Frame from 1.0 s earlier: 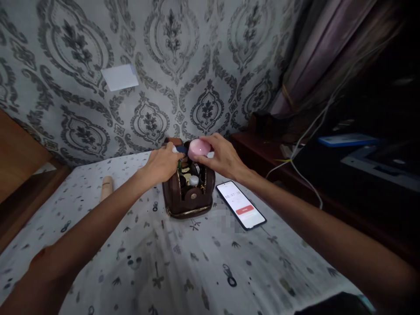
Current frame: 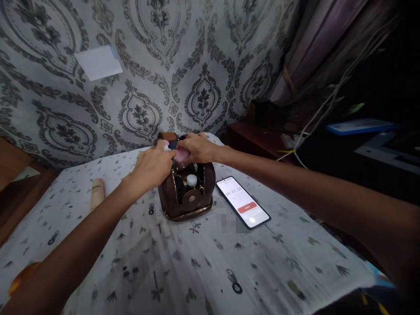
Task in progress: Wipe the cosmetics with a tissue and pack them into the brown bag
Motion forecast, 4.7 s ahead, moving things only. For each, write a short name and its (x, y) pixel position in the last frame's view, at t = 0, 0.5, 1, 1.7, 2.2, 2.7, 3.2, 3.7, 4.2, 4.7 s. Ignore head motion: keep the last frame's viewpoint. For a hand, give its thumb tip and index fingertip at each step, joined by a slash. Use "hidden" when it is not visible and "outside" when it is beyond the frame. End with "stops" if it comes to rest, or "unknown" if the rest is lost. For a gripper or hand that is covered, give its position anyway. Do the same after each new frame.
red jar with gold lid: (23, 280) (23, 280) (23, 280) (23, 280) (23, 280) (23, 280) (23, 280) (25, 282) (28, 284) (123, 249)
white tissue: (167, 147) (168, 147) (167, 148) (163, 146) (162, 147) (119, 178) outside (3, 268) (10, 285) (111, 244)
left hand: (169, 159)/(172, 158) (170, 159)/(173, 157) (169, 159)/(173, 157) (167, 157)/(174, 150) (166, 158)/(173, 149) (124, 180)/(131, 162) (11, 247)/(22, 228) (37, 260)/(38, 244) (40, 274)/(36, 249) (115, 247)/(121, 218)
right hand: (183, 162)/(179, 152) (186, 164)/(181, 155) (186, 157)/(184, 155) (200, 166)/(186, 177) (202, 169)/(186, 182) (198, 170)/(186, 175) (182, 202)/(170, 207) (123, 260)/(108, 278) (115, 274)/(107, 271) (122, 249)/(130, 234)

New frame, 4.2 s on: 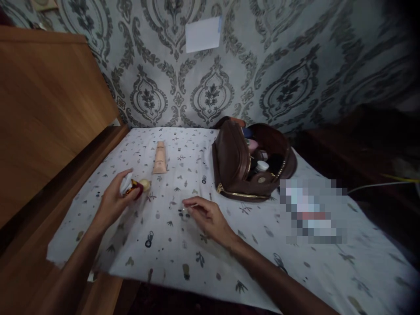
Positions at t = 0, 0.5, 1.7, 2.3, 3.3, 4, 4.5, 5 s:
red jar with gold lid: (134, 188) (203, 193) (194, 195) (200, 192) (197, 195) (202, 189) (185, 212) (199, 194)
white tissue: (125, 184) (192, 186) (179, 199) (186, 193) (186, 208) (189, 202) (179, 197) (185, 193)
left hand: (141, 186)/(135, 170) (199, 189)/(199, 172) (187, 180)/(185, 190) (189, 193)/(197, 186) (197, 202)/(200, 187) (197, 201)/(197, 199) (192, 187)/(190, 184) (200, 209)/(192, 175)
right hand: (189, 208)/(182, 204) (205, 192)/(202, 187) (193, 205)/(198, 188) (194, 200)/(202, 189) (207, 197)/(200, 190) (196, 198)/(206, 185) (185, 226)/(184, 202) (198, 203)/(197, 189)

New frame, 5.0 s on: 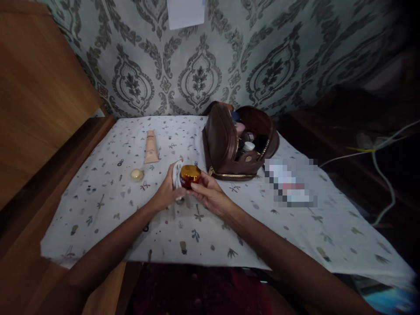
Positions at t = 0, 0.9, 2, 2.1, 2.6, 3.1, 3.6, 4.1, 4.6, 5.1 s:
red jar with gold lid: (190, 177) (188, 180) (187, 183) (188, 184) (190, 185) (190, 185) (189, 183) (192, 185) (194, 173) (192, 181)
left hand: (193, 190)/(183, 161) (195, 192)/(182, 163) (192, 193)/(188, 171) (192, 192)/(190, 172) (194, 195)/(190, 170) (189, 186)/(191, 170) (192, 191)/(187, 170) (189, 187)/(195, 171) (187, 188)/(200, 183) (184, 182)/(187, 176)
right hand: (190, 184)/(188, 172) (194, 178)/(187, 178) (192, 177)/(187, 182) (192, 177)/(187, 181) (192, 173)/(184, 182) (190, 174)/(185, 182) (193, 175)/(188, 181) (193, 177)/(191, 181) (199, 168)/(193, 171) (196, 173)/(191, 176)

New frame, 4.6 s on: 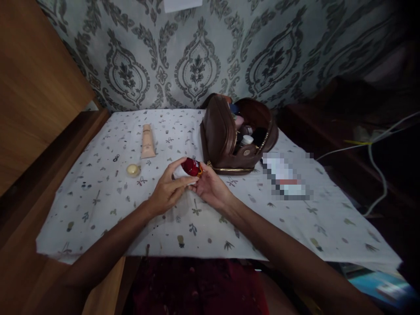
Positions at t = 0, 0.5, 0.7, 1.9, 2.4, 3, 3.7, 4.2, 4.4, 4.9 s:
red jar with gold lid: (192, 168) (190, 176) (187, 176) (190, 169) (203, 186) (251, 137) (251, 123) (239, 131) stops
white tissue: (179, 172) (179, 176) (173, 171) hidden (207, 163) (243, 155) hidden hidden hidden hidden
left hand: (184, 182)/(198, 177) (181, 177)/(184, 171) (177, 171)/(178, 165) unknown
right hand: (197, 162)/(190, 166) (194, 167)/(189, 171) (192, 169)/(189, 173) (200, 180)/(198, 152) (224, 198)/(218, 162) (276, 147)/(290, 106) (260, 126)/(252, 113) (250, 131)/(245, 125) (250, 128)/(245, 122) (267, 128)/(248, 132)

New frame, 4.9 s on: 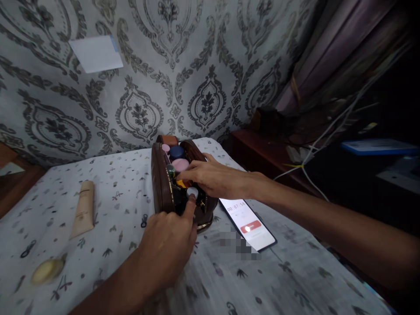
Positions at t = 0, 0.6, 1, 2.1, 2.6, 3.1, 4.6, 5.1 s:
left hand: (189, 224)/(190, 198) (191, 234)/(193, 201) (152, 256)/(154, 249) (58, 231)/(61, 225) (91, 215)/(77, 216) (96, 211)/(79, 212) unknown
right hand: (201, 181)/(183, 189) (217, 172)/(206, 167) (189, 259)/(176, 281) (140, 284)/(123, 294) (141, 300)/(120, 313) (140, 298)/(121, 305) (203, 203)/(200, 211) (203, 199)/(185, 202)

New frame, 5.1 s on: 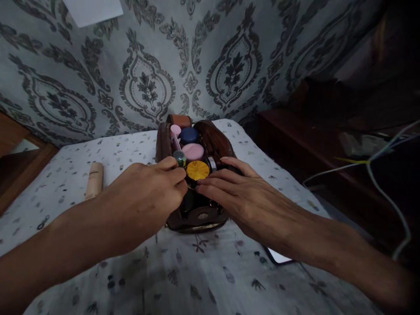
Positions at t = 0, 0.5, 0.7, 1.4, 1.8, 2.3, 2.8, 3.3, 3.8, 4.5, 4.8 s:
small pale yellow jar: hidden hidden hidden (27, 275) (16, 283) (48, 292) (89, 305) (96, 285) (97, 287) outside (94, 286)
white tissue: hidden hidden hidden outside (52, 258) (84, 277) (95, 276) (96, 297) (108, 300) outside (116, 293)
left hand: (168, 196)/(181, 191) (164, 194)/(177, 193) (166, 191)/(181, 187) (6, 232)/(26, 202) (41, 259)/(57, 235) (84, 276)/(94, 244) (101, 257)/(109, 251) (87, 275)/(119, 244) (112, 276)/(125, 243) (84, 276)/(113, 274) (111, 278)/(123, 242)
right hand: (219, 198)/(195, 200) (218, 201)/(193, 200) (218, 203)/(191, 198) (202, 297)/(170, 310) (161, 314)/outside (98, 285)/(105, 256) (102, 297)/(116, 260) (110, 283)/(122, 252) (98, 302)/(116, 269) (96, 314)/(116, 276) (108, 291)/(122, 262)

